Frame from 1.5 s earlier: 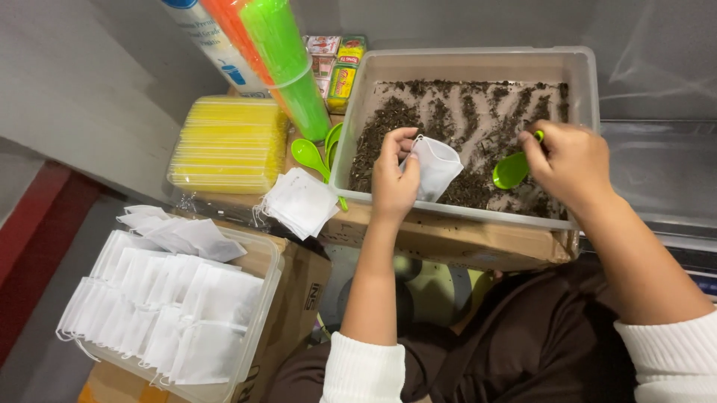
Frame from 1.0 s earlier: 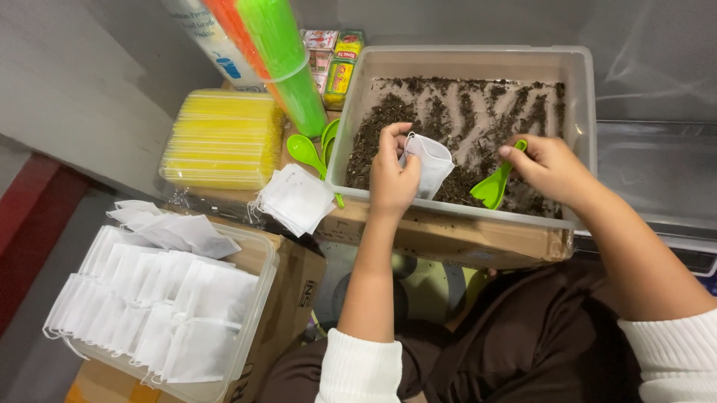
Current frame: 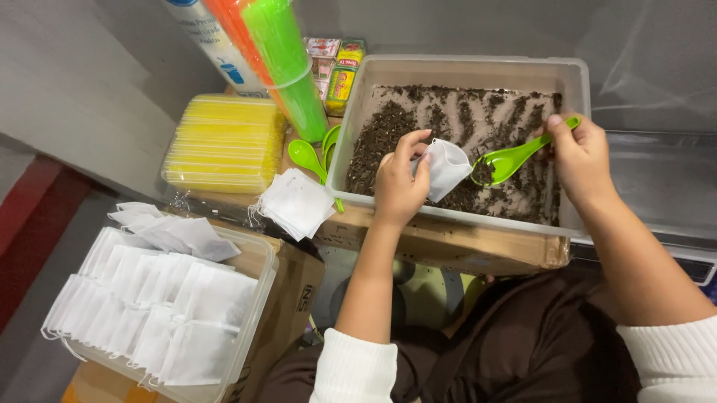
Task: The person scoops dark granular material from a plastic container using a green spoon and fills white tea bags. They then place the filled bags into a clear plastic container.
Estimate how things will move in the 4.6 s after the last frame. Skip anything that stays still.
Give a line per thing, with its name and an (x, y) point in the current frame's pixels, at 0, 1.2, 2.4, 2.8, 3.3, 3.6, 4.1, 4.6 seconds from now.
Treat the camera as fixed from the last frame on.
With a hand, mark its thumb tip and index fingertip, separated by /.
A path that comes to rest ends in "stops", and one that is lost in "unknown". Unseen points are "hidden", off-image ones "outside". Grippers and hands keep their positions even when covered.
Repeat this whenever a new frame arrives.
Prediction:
green plastic spoon: (515, 157) (466, 148) (448, 156) (499, 141) (510, 213) (501, 211) stops
white drawstring tea bag: (445, 169) (441, 161) (434, 162) (429, 158) (422, 164) (429, 164) (431, 150) (431, 142)
left hand: (424, 160)/(427, 136) (446, 175)/(430, 129) (448, 173)/(417, 122) (449, 156)/(430, 157) (401, 148)/(422, 136) (410, 152)/(426, 134) (421, 171)/(406, 107) (432, 152)/(400, 112)
right hand: (552, 119)/(539, 134) (489, 130)/(482, 142) (470, 193)/(465, 176) (535, 108)/(530, 122) (552, 207)/(563, 212) (567, 210)/(575, 240) (441, 158)/(445, 147) (437, 170)/(442, 139)

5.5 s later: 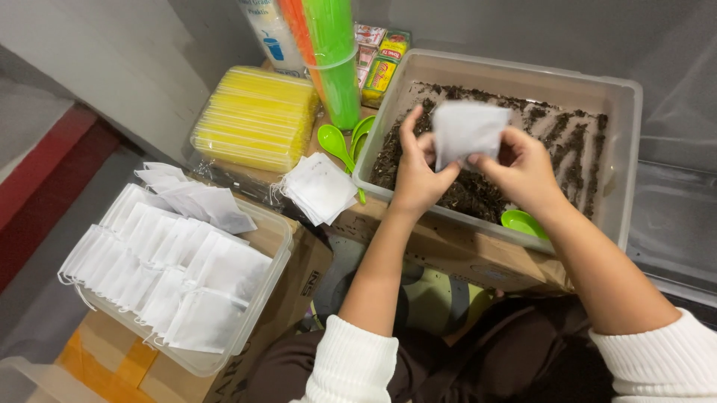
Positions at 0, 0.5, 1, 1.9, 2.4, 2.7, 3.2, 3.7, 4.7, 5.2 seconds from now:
white drawstring tea bag: (467, 134) (453, 145) (469, 156) (491, 127) (468, 130) (464, 133) (477, 131) (480, 122) (214, 210) (220, 206)
left hand: (458, 164)/(420, 109) (451, 145)/(449, 140) (459, 158)/(462, 154) (458, 154)/(438, 127) (472, 171)/(427, 108) (472, 166)/(429, 104) (469, 168)/(427, 105) (443, 157)/(414, 123) (165, 304)/(129, 300) (166, 303)/(133, 296)
right hand: (470, 159)/(479, 147) (471, 162)/(464, 154) (499, 129)/(501, 127) (481, 155)/(487, 130) (475, 159)/(492, 116) (473, 163)/(488, 123) (471, 162)/(486, 131) (482, 147)/(485, 132) (243, 222)/(244, 213) (241, 224)/(249, 210)

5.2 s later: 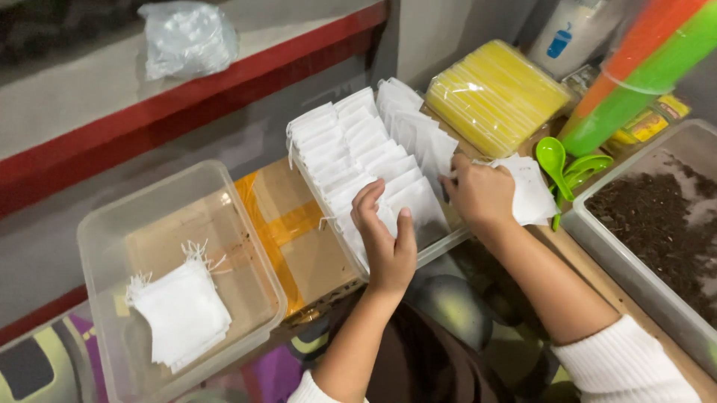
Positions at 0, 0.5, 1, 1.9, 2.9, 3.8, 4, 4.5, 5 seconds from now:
white drawstring tea bag: (440, 154) (446, 171) (443, 161) (447, 166) stops
white drawstring tea bag: (529, 188) (529, 188) (529, 188) (509, 180) (515, 182) (517, 167) (556, 141) (639, 157) outside
left hand: (402, 209)/(386, 187) (402, 209)/(385, 184) (405, 208)/(389, 186) (405, 206)/(387, 182) (408, 207)/(391, 183) (548, 227)/(550, 201) (553, 209)/(524, 176) (675, 191)/(670, 161) outside
right hand: (445, 180)/(458, 173) (472, 179)/(470, 170) (449, 199)/(441, 196) (494, 190)/(524, 200) (513, 180)/(540, 193) (548, 170)/(543, 167) (567, 153)/(567, 146) (656, 176)/(651, 169) outside

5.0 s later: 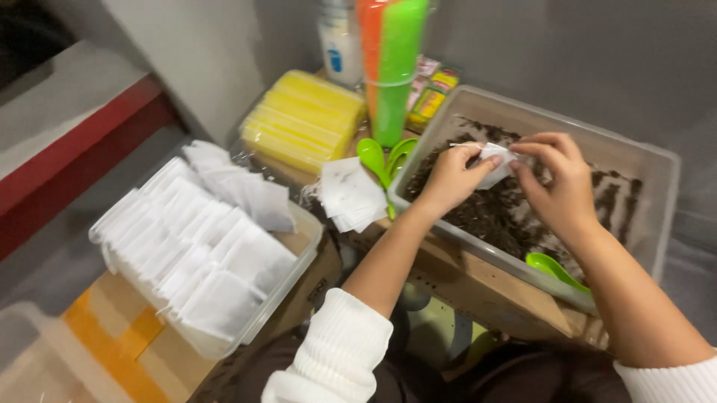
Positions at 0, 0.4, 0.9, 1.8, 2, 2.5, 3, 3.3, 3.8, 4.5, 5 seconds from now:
green plastic spoon: (555, 270) (555, 270) (555, 270) (555, 270) (555, 270) (555, 270) (555, 270) (555, 270) (557, 275) (602, 219) (558, 235)
white drawstring tea bag: (494, 163) (502, 174) (502, 178) (499, 186) (495, 182) (509, 172) (511, 181) (511, 182) (495, 181) (502, 184) (504, 186)
left hand: (502, 159)/(494, 157) (510, 173)/(504, 169) (505, 170)/(506, 164) (496, 159)/(501, 160) (488, 154)/(493, 156) (502, 179)/(497, 140) (507, 205)/(519, 146) (500, 202)/(524, 154) (507, 196)/(500, 163) (505, 209)/(503, 149) (505, 209)/(504, 152)
right hand: (515, 161)/(512, 148) (532, 168)/(525, 187) (520, 189)/(514, 179) (516, 185)/(524, 186) (514, 192)/(518, 190) (518, 170)/(531, 173) (518, 184)/(507, 173) (513, 182)/(512, 179) (588, 289)/(601, 299) (633, 218)/(621, 208) (575, 220)/(566, 227)

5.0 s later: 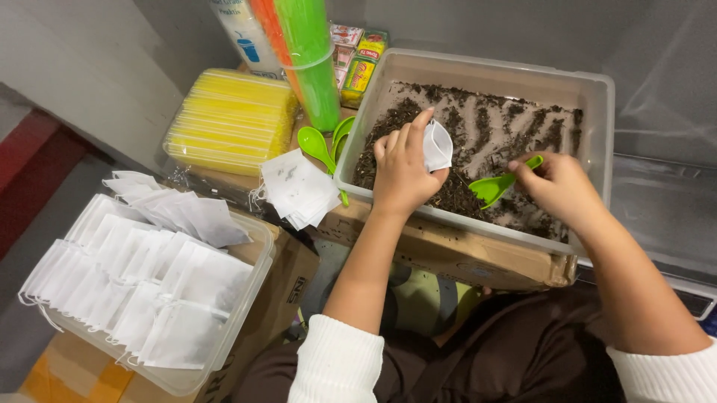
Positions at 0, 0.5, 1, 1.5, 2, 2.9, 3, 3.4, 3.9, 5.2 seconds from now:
green plastic spoon: (502, 184) (512, 179) (512, 145) (461, 143) (455, 145) (511, 204) (509, 200) (503, 194) (507, 183) (485, 133)
white drawstring tea bag: (437, 147) (439, 149) (444, 156) (438, 159) (436, 155) (439, 157) (439, 156) (439, 155) (437, 155) (443, 164)
left hand: (445, 169)/(429, 111) (449, 171)/(431, 117) (447, 177)/(443, 134) (450, 179)/(439, 125) (444, 174)/(433, 120) (450, 176)/(436, 124) (450, 176)/(436, 124) (448, 174)/(438, 121) (447, 170)/(434, 121) (456, 181)/(443, 121)
right hand: (512, 166)/(507, 174) (530, 156)/(523, 167) (543, 118)/(527, 131) (471, 140)/(466, 137) (471, 155)/(459, 144) (529, 182)/(549, 201) (523, 179)/(533, 200) (519, 172)/(512, 192) (536, 159)/(517, 166) (507, 104)/(497, 114)

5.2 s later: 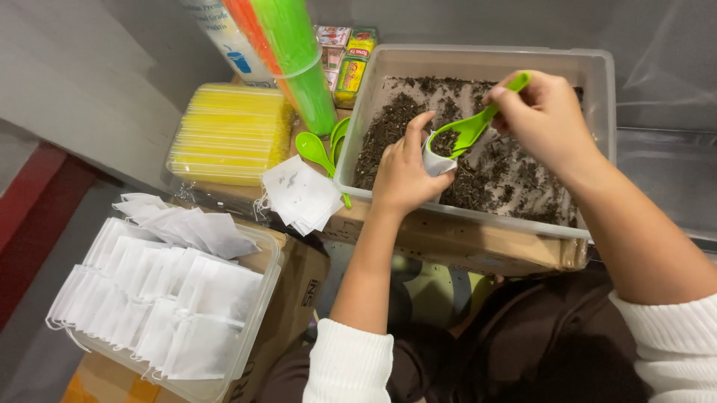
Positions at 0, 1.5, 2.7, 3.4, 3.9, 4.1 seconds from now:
green plastic spoon: (475, 124) (488, 134) (492, 147) (484, 119) (444, 125) (444, 128)
white drawstring tea bag: (438, 158) (416, 146) (427, 147) (427, 149) (428, 157) (428, 154)
left hand: (452, 175)/(433, 116) (434, 149)/(407, 127) (441, 162)/(411, 110) stops
right hand: (495, 93)/(486, 104) (506, 115)/(500, 122) (515, 120)/(507, 128) (516, 86)/(503, 97) (461, 118)/(454, 114) (462, 130)/(456, 123)

